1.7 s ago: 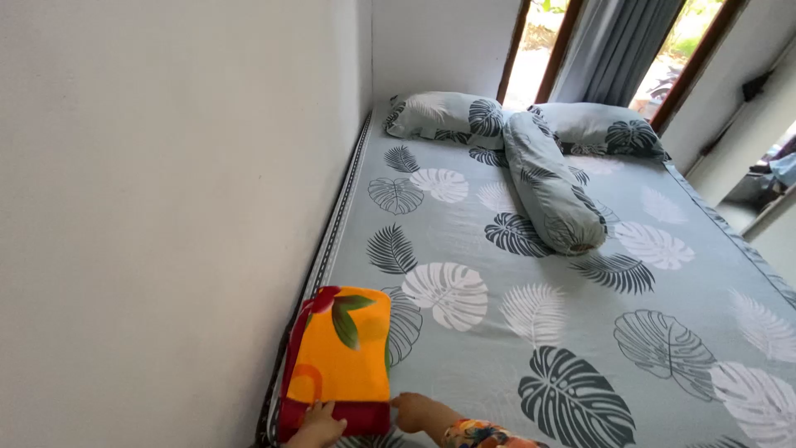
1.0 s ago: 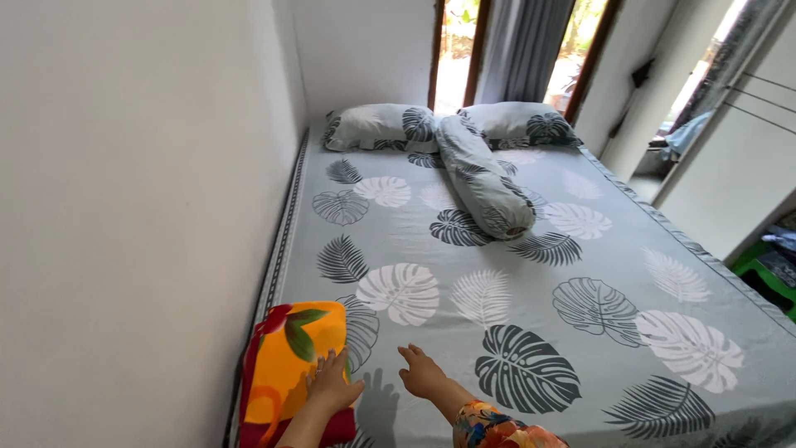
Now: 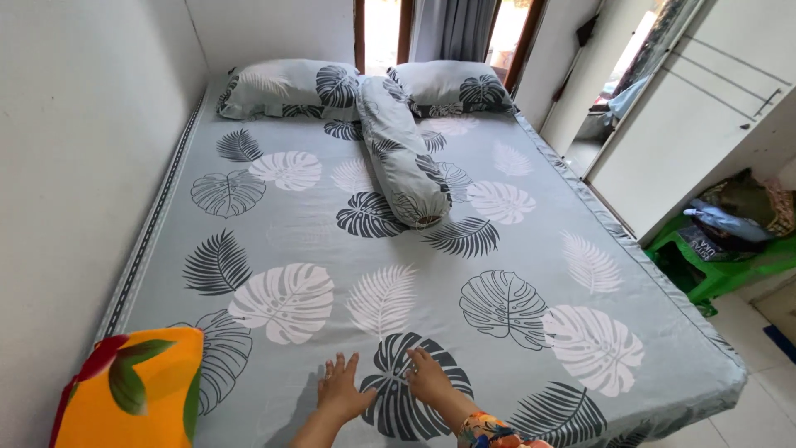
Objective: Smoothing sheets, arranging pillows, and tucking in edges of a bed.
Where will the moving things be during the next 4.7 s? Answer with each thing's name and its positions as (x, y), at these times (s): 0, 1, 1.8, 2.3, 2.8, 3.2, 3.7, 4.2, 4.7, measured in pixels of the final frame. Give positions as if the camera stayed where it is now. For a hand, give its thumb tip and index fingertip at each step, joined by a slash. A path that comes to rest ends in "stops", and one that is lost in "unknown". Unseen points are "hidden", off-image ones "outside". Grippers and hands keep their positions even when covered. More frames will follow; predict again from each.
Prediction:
grey leaf-print bed sheet: (398, 268) (398, 268) (398, 268) (416, 236) (413, 234) (419, 228) (437, 229) (471, 209) (478, 204)
left hand: (374, 392)/(353, 353) (392, 362)/(378, 322) (448, 337)/(423, 313) (433, 316)/(413, 298) (440, 307)/(419, 288) (465, 269)/(451, 252) (481, 242)/(467, 227) (492, 229)/(479, 211) (489, 238)/(478, 219)
right hand: (407, 372)/(408, 350) (431, 352)/(431, 333) (459, 328)/(455, 311) (446, 309)/(440, 291) (519, 258)/(531, 247) (469, 252)/(467, 238) (523, 228)/(534, 214) (526, 210)/(528, 200) (536, 193)/(543, 181)

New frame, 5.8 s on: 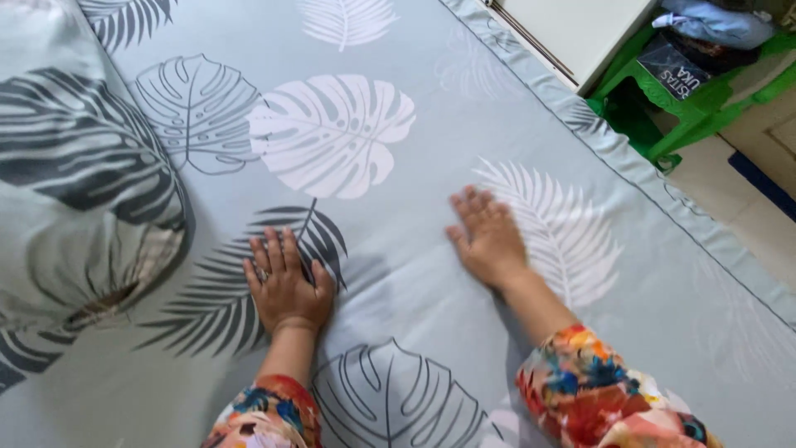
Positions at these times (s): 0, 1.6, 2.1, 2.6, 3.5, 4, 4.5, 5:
grey leaf-print bed sheet: (267, 268) (182, 335) (182, 335) (182, 335) (182, 335) (182, 335) (198, 349) (197, 349)
left hand: (316, 266)/(282, 229) outside unknown
right hand: (451, 229)/(457, 196) (554, 400)/(576, 366) unknown

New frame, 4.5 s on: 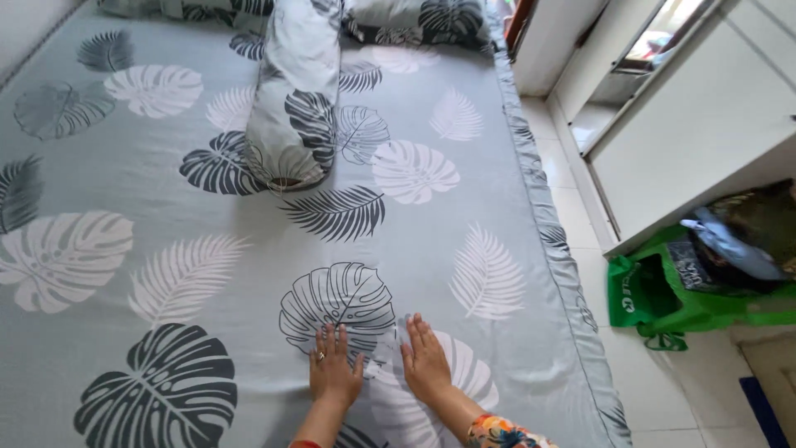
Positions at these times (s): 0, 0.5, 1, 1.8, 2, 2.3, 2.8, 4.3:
grey leaf-print bed sheet: (286, 236) (288, 232) (310, 226) (301, 230) (301, 227) (301, 225) (303, 225) (349, 242)
left hand: (361, 356)/(340, 325) (359, 364)/(341, 337) (404, 395)/(393, 361) (313, 385)/(278, 377) (345, 359)/(318, 340) (362, 349)/(341, 325) (312, 391)/(288, 369) (443, 403)/(417, 369)
right hand: (403, 346)/(410, 319) (398, 344)/(405, 315) (533, 341)/(558, 330) (553, 339)/(580, 334) (444, 325)/(453, 299) (382, 335)/(384, 307) (533, 336)/(552, 320) (502, 361)/(508, 332)

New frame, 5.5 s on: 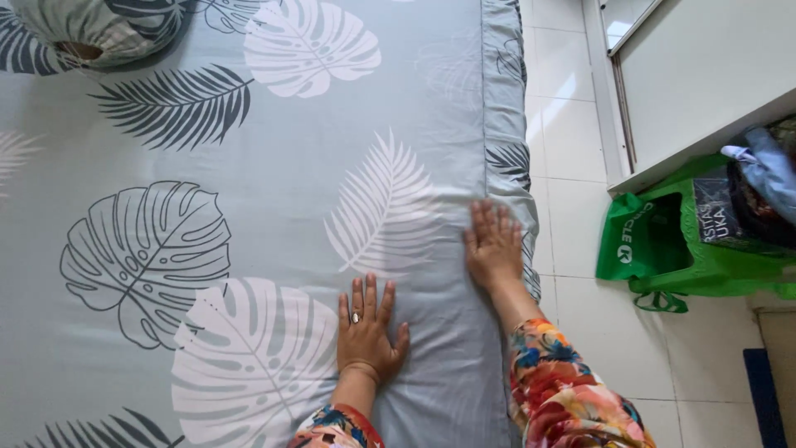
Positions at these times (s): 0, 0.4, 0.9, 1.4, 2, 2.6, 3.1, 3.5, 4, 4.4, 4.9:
grey leaf-print bed sheet: (236, 162) (246, 165) (254, 157) (232, 157) (115, 153) (58, 178) (24, 192) (21, 177) (77, 140) stops
left hand: (402, 325)/(388, 279) (406, 332)/(392, 285) (406, 336)/(394, 290) (402, 327)/(387, 281) (377, 399)/(371, 339) outside/(297, 397) outside outside/(291, 392) unknown
right hand: (464, 230)/(475, 201) (426, 216)/(445, 182) (426, 184)/(437, 157) (479, 223)/(506, 201) (489, 378)/(523, 357) (340, 419)/(362, 377) (478, 434)/(516, 417) (378, 401)/(398, 362) unknown

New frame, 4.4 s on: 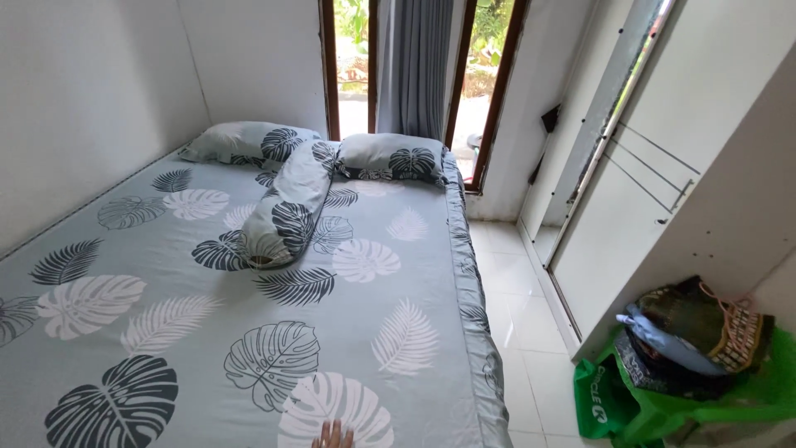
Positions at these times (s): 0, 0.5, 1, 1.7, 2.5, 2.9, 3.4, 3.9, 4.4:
grey leaf-print bed sheet: (249, 292) (249, 292) (249, 292) (249, 292) (249, 292) (249, 292) (249, 292) (312, 268) (320, 279)
left hand: (361, 427)/(357, 407) (370, 436)/(354, 397) outside/(356, 406) (479, 446)/(447, 412) (485, 425)/(450, 403) (460, 391)/(428, 376) (437, 368)/(407, 360) (442, 391)/(413, 381) (458, 357)/(434, 346)

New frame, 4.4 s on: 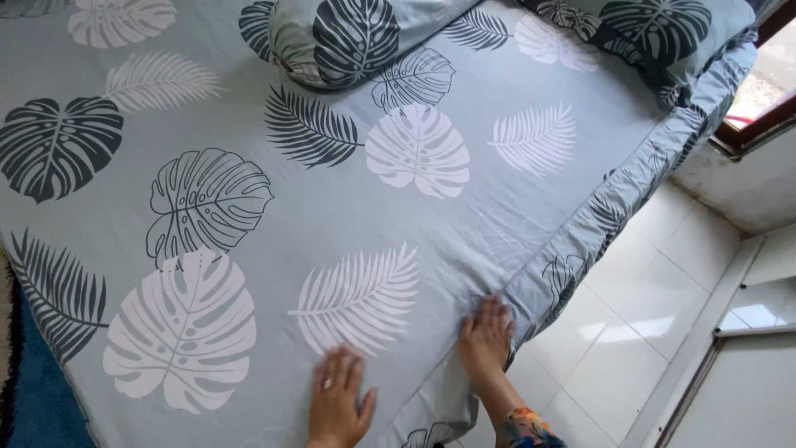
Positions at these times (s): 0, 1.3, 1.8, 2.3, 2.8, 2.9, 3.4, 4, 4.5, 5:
grey leaf-print bed sheet: (286, 162) (322, 173) (317, 173) (310, 201) (291, 214) (299, 211) (320, 218) (335, 197) (314, 195) (316, 163)
left hand: (368, 385)/(352, 348) (394, 302)/(382, 268) (395, 300)/(383, 265) (415, 331)/(396, 291) outside/(393, 430) outside outside outside outside outside
right hand: (464, 314)/(486, 293) (459, 237)/(468, 213) (543, 227)/(563, 215) (540, 268)/(559, 255) (462, 375)/(480, 347) (455, 382)/(468, 356) outside/(339, 414) outside/(298, 436) outside (336, 397)/(319, 360)

